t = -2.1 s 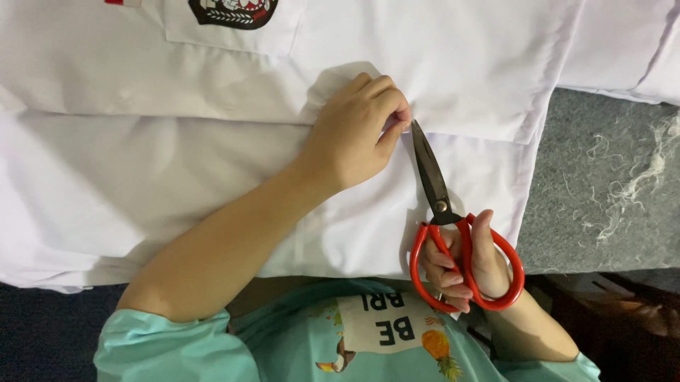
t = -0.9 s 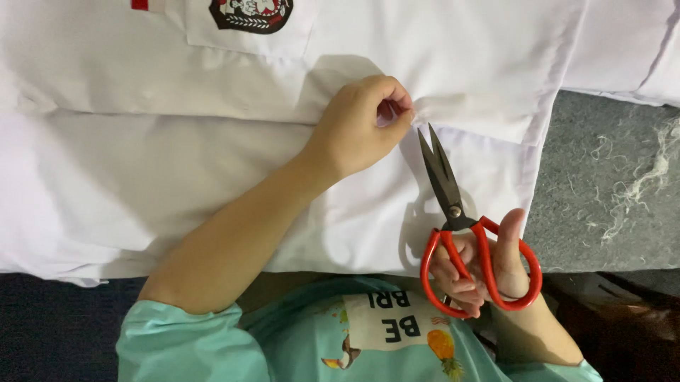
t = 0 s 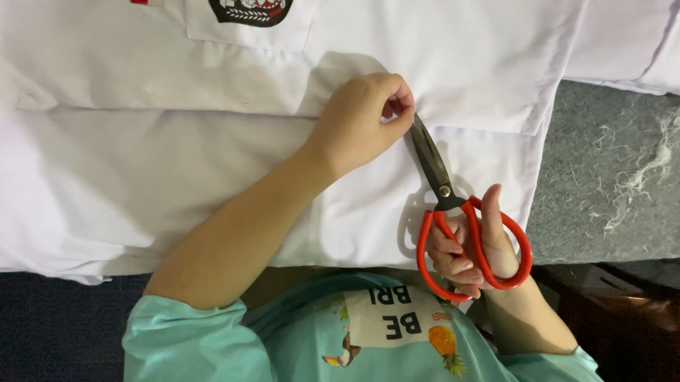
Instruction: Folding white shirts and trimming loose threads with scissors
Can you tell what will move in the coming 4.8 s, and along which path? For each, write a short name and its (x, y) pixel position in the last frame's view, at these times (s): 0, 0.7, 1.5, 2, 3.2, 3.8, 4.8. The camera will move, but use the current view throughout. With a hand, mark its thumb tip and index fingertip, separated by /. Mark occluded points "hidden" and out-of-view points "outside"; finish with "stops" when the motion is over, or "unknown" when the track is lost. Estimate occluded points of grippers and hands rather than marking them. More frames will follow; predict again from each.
red-handled scissors: (450, 205) (450, 204) (603, 215) (633, 184) hidden hidden hidden
white shirt with pocket badge: (278, 117) (277, 117) (268, 105) (268, 105) (288, 116) (253, 154) (300, 116)
left hand: (413, 112)/(406, 110) (412, 112)/(405, 111) (567, 186)/(555, 199) (563, 155)/(595, 159) outside outside outside
right hand: (506, 184)/(455, 255) (496, 185)/(459, 255) (594, 225)/(613, 235) (609, 201)/(636, 216) (559, 154)/(559, 161) (347, 196)/(347, 186) (75, 87)/(53, 69)

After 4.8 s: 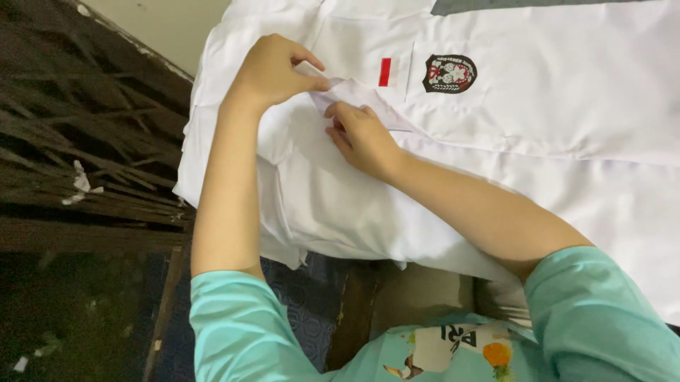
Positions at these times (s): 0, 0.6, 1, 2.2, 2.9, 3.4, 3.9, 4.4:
left hand: (327, 86)/(324, 76) (310, 93)/(322, 98) (318, 115)/(315, 112) (311, 115)/(310, 110) (334, 99)/(327, 93) (314, 97)/(297, 98) (309, 91)/(323, 105) (317, 105)/(325, 114)
right hand: (333, 130)/(329, 120) (328, 128)/(326, 115) (330, 122)/(329, 116) (325, 124)/(335, 115) (324, 127)/(323, 120) (319, 128)/(328, 126) (325, 124)/(335, 126) (326, 125)/(340, 128)

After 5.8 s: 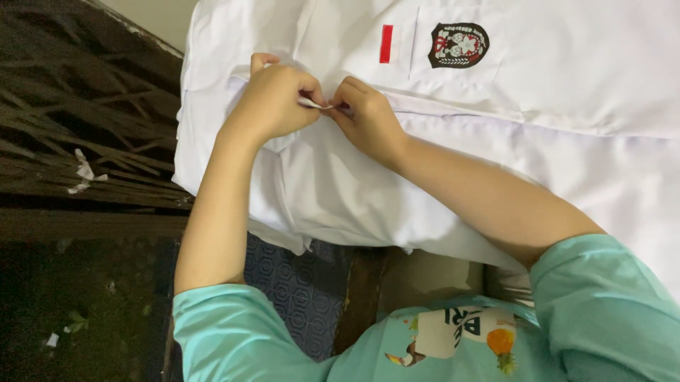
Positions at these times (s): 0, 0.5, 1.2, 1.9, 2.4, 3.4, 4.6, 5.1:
left hand: (314, 110)/(320, 112) (318, 112)/(317, 117) (320, 95)/(314, 108) (278, 54)/(274, 69) (295, 78)/(278, 112) (283, 80)/(266, 83) (262, 68)/(258, 76) (256, 87)/(250, 96)
right hand: (328, 108)/(339, 109) (334, 107)/(340, 113) (352, 105)/(331, 106) (331, 93)/(333, 101) (341, 99)/(326, 102) (329, 121)/(336, 114) unknown

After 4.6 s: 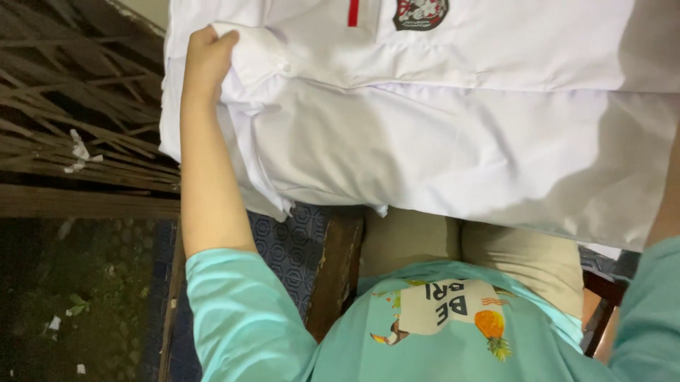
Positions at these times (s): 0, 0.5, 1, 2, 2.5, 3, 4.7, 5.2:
white shirt with pocket badge: (430, 90) (442, 89) (427, 105) (427, 105) (421, 112) (424, 101) (431, 102) (430, 110)
left hand: (236, 34)/(232, 42) (229, 51)/(225, 61) (330, 120)/(323, 108) (338, 128)/(336, 112) (472, 96)/(484, 74) (471, 64)/(484, 62) (467, 61)/(476, 66) unknown

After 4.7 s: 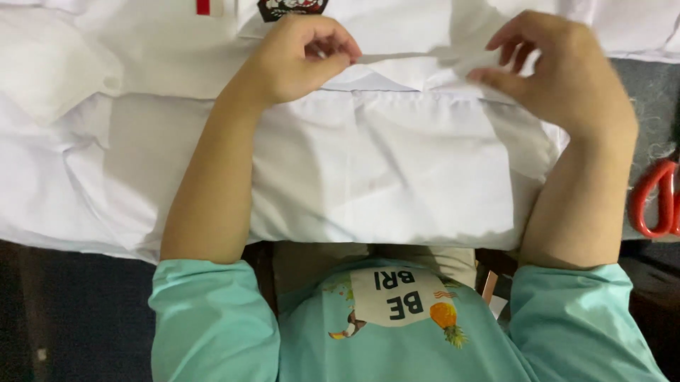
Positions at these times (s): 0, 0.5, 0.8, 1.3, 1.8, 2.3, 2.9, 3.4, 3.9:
white shirt with pocket badge: (313, 106) (318, 100) (334, 76) (323, 97) (315, 99) stops
right hand: (477, 78)/(494, 60) (524, 92)/(522, 78) (537, 84)/(548, 68) (257, 103)/(270, 103) (221, 92)/(210, 87) (220, 92)/(220, 92) (210, 90)/(197, 87) (212, 95)/(190, 76) (202, 102)/(198, 97)

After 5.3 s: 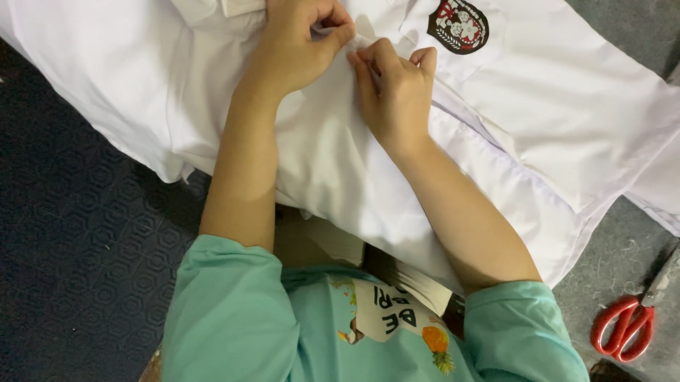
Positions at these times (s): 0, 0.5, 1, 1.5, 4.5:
left hand: (350, 29)/(348, 39) (350, 41)/(351, 44) (344, 55)/(351, 41) (341, 48)/(342, 43) (393, 67)/(380, 61)
right hand: (360, 53)/(368, 68) (358, 51)/(366, 62) (360, 49)/(369, 60) (362, 48)/(372, 61) (450, 135)/(446, 111)

